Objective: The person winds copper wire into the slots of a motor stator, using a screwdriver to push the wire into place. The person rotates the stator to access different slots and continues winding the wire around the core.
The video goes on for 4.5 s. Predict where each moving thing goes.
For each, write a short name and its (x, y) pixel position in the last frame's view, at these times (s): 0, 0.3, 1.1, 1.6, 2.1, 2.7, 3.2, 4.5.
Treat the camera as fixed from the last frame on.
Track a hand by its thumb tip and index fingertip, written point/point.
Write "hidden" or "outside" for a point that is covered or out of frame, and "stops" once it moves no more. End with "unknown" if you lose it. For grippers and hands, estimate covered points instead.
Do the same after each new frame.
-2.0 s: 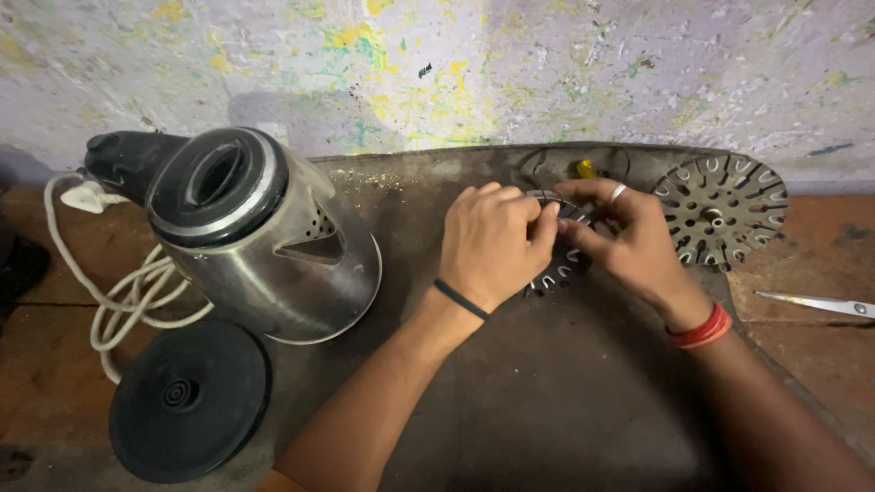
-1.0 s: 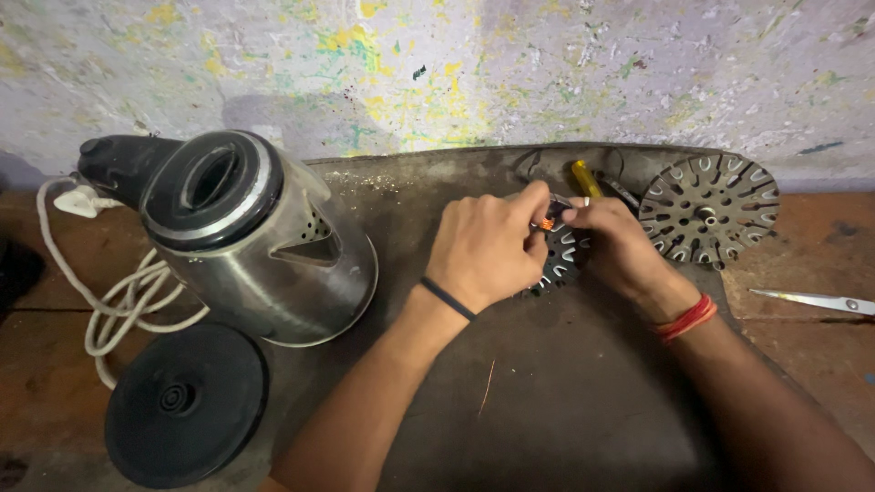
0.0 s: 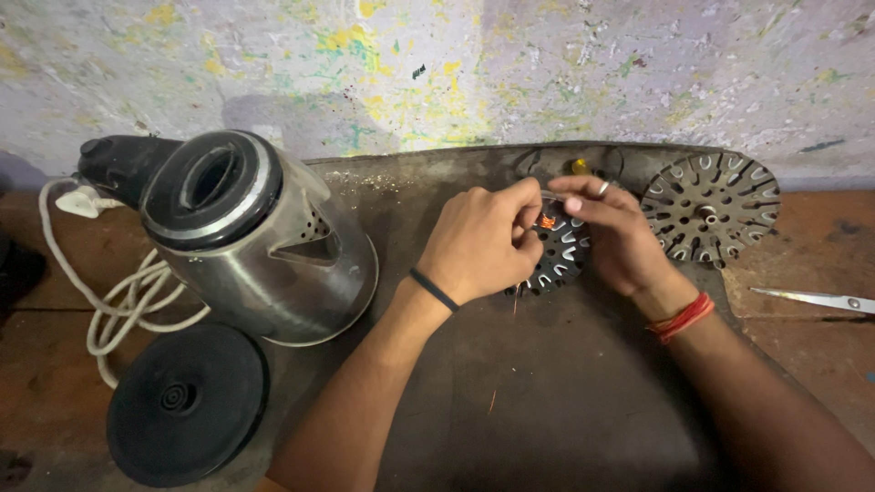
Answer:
thin copper wire: (515, 306) (517, 304) (517, 344) (510, 319) (511, 314) (509, 301) (508, 289) (491, 316)
left hand: (527, 234)/(521, 224) (533, 238)/(519, 226) (533, 279)/(520, 263) (519, 264)/(529, 274) (523, 272)/(521, 277) (534, 340)/(541, 353) (541, 176)/(553, 186) (543, 205)/(537, 175)
right hand: (567, 204)/(552, 186) (561, 219)/(562, 173) (559, 220)/(558, 187) (561, 223)/(554, 205) (556, 222)/(551, 204) (550, 235)/(544, 204) (567, 232)/(555, 226) (585, 196)/(570, 179)

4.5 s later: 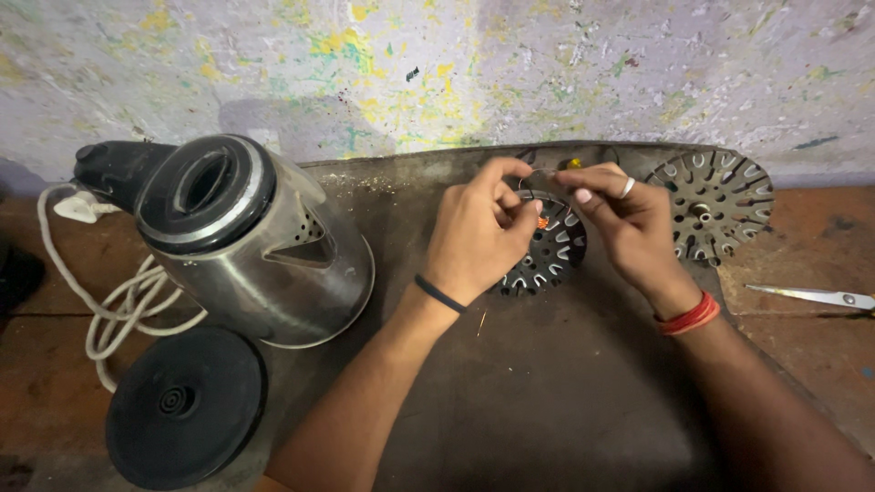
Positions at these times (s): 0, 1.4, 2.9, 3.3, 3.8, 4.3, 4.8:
thin copper wire: (484, 317) (507, 299) (531, 250) (483, 327) (473, 343) (471, 344) (532, 263)
left hand: (534, 204)/(528, 175) (547, 248)/(516, 227) (542, 281)/(512, 285) (532, 278)/(516, 293) (511, 298)/(518, 308) (509, 293)/(526, 309) (512, 296)/(536, 309)
right hand: (577, 195)/(562, 179) (554, 215)/(539, 219) (548, 237)/(547, 184) (547, 236)/(545, 185) (548, 236)/(549, 183) (551, 230)/(551, 184) (544, 224)/(553, 186)

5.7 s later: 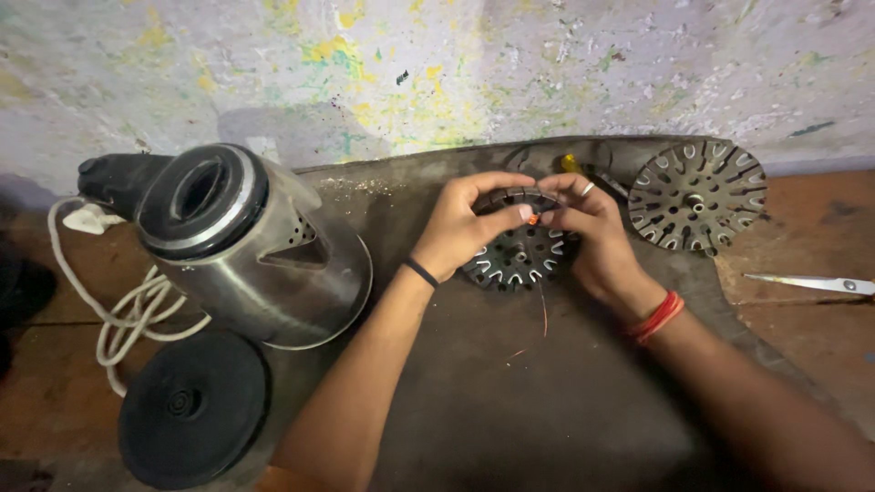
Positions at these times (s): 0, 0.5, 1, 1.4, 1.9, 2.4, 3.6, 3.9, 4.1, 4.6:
slotted motor stator with shaft: (517, 243) (517, 242) (487, 240) (486, 242) (487, 247) (440, 258) (523, 229) (505, 227) stops
yellow-handled screwdriver: (569, 164) (569, 164) (569, 164) (569, 164) (569, 164) (569, 164) (569, 164) (569, 164) (569, 164) (597, 198)
thin copper wire: (544, 314) (541, 314) (507, 302) (511, 311) hidden hidden (446, 338) (445, 345) (445, 359) (448, 358)
left hand: (524, 210)/(529, 182) (527, 216)/(527, 190) (475, 183)/(471, 185) (498, 206)/(488, 192) (466, 168)/(467, 194) (462, 183)/(463, 193) (505, 187)/(503, 195) (495, 191)/(503, 189) (483, 185)/(496, 189) (504, 198)/(507, 198)
right hand: (550, 219)/(544, 187) (545, 222)/(552, 194) (536, 240)/(537, 226) (508, 272)/(496, 253) (523, 254)/(523, 222) (525, 244)/(529, 221) (520, 258)/(531, 245) (541, 253)/(535, 247) (593, 200)/(605, 194) (602, 218)/(618, 228)

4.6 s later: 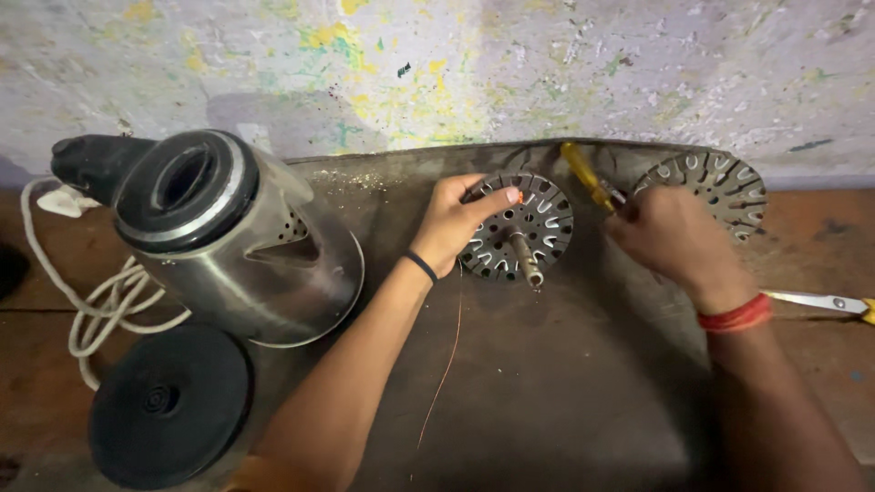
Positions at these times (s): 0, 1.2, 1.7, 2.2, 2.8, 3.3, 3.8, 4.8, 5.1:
yellow-handled screwdriver: (606, 202) (670, 193) (571, 202) (720, 178) (687, 163) (691, 173) (696, 177) (712, 212) (701, 210)
left hand: (515, 197)/(517, 197) (528, 204)/(524, 204) (508, 190)/(515, 185) (516, 195)/(518, 202) (531, 225)/(532, 206) (529, 222)/(531, 206) (529, 222)/(531, 206) (523, 210)/(524, 196) (525, 213)/(527, 200)
right hand: (613, 222)/(627, 233) (589, 201)/(604, 187) (555, 242)/(547, 222) (650, 193)/(658, 185) (612, 195)/(628, 187) (602, 199)/(618, 192) (601, 199)/(617, 192) (588, 210)/(609, 202) (590, 208)/(612, 200)

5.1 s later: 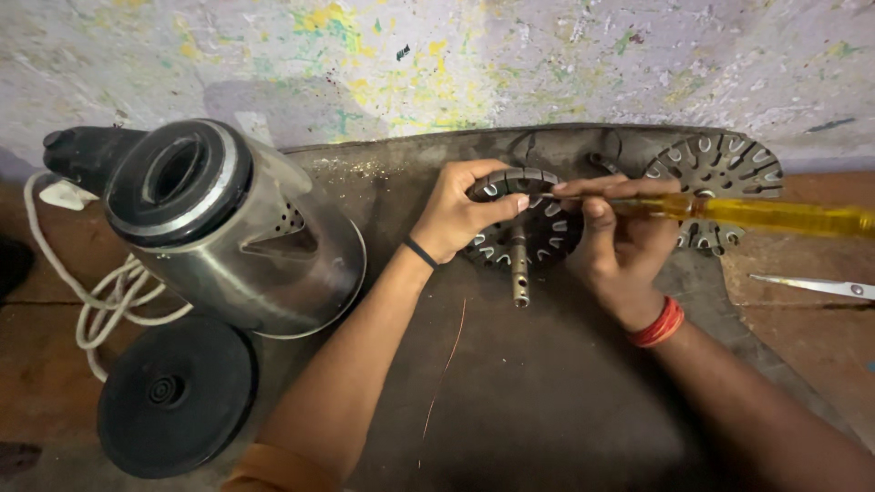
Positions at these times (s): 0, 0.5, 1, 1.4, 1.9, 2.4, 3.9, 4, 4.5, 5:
slotted motor stator with shaft: (521, 223) (520, 224) (518, 222) (516, 221) (524, 220) (531, 223) (536, 224) (535, 225) (537, 227) (545, 227)
yellow-handled screwdriver: (700, 208) (680, 222) (654, 251) (649, 237) (710, 177) (706, 176) (695, 247) (694, 243) (690, 240) (666, 280)
left hand: (525, 203)/(527, 189) (524, 203)/(526, 188) (521, 200)/(523, 186) (505, 187)/(516, 187) (502, 187)/(525, 169) (521, 197)/(542, 171) (548, 206)/(541, 175) (549, 206)/(540, 175) (547, 209)/(543, 175) (553, 214)/(552, 181)
right hand: (592, 196)/(615, 188) (584, 202)/(606, 196) (570, 210)/(592, 210) (573, 205)/(594, 199) (605, 182)/(626, 167) (606, 177)/(622, 175) (594, 213)/(624, 208) (593, 212)/(620, 205) (583, 213)/(610, 206) (568, 221)/(591, 226)

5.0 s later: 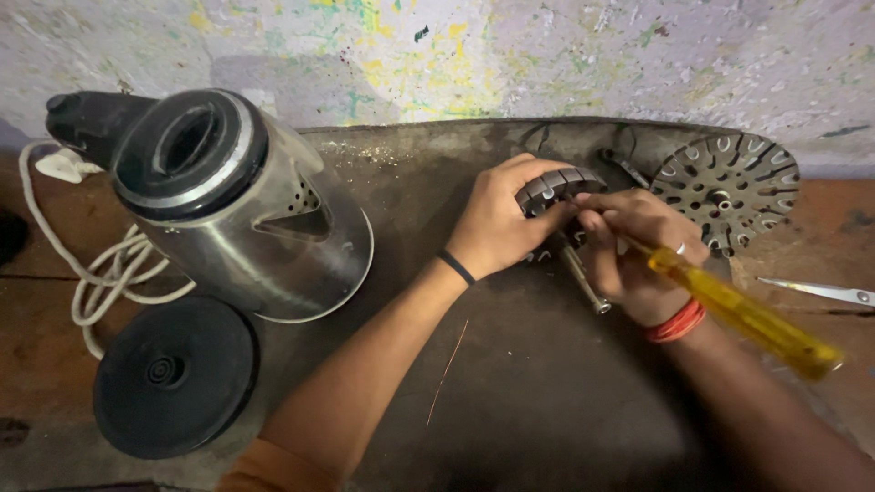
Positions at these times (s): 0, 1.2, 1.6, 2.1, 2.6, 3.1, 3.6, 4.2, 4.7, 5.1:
slotted motor stator with shaft: (562, 219) (543, 213) (546, 213) (541, 208) (543, 213) (541, 230) (519, 214) (516, 208) (523, 203) (581, 178)
yellow-handled screwdriver: (690, 277) hidden hidden hidden hidden (607, 167) (602, 206) (606, 220) stops
thin copper wire: (450, 362) (433, 416) (440, 407) (440, 402) (442, 402) (459, 355) (443, 359) (457, 354) (452, 388) (484, 380)
left hand: (571, 205)/(572, 170) (531, 176)/(547, 166) (529, 167)/(545, 158) (521, 160)/(536, 152) (527, 166)/(541, 160) (526, 176)/(535, 175) (505, 162)/(533, 147) (490, 149)/(509, 147) (509, 153)/(535, 131) (530, 180)/(531, 146)
right hand: (589, 213)/(615, 219) outside unknown

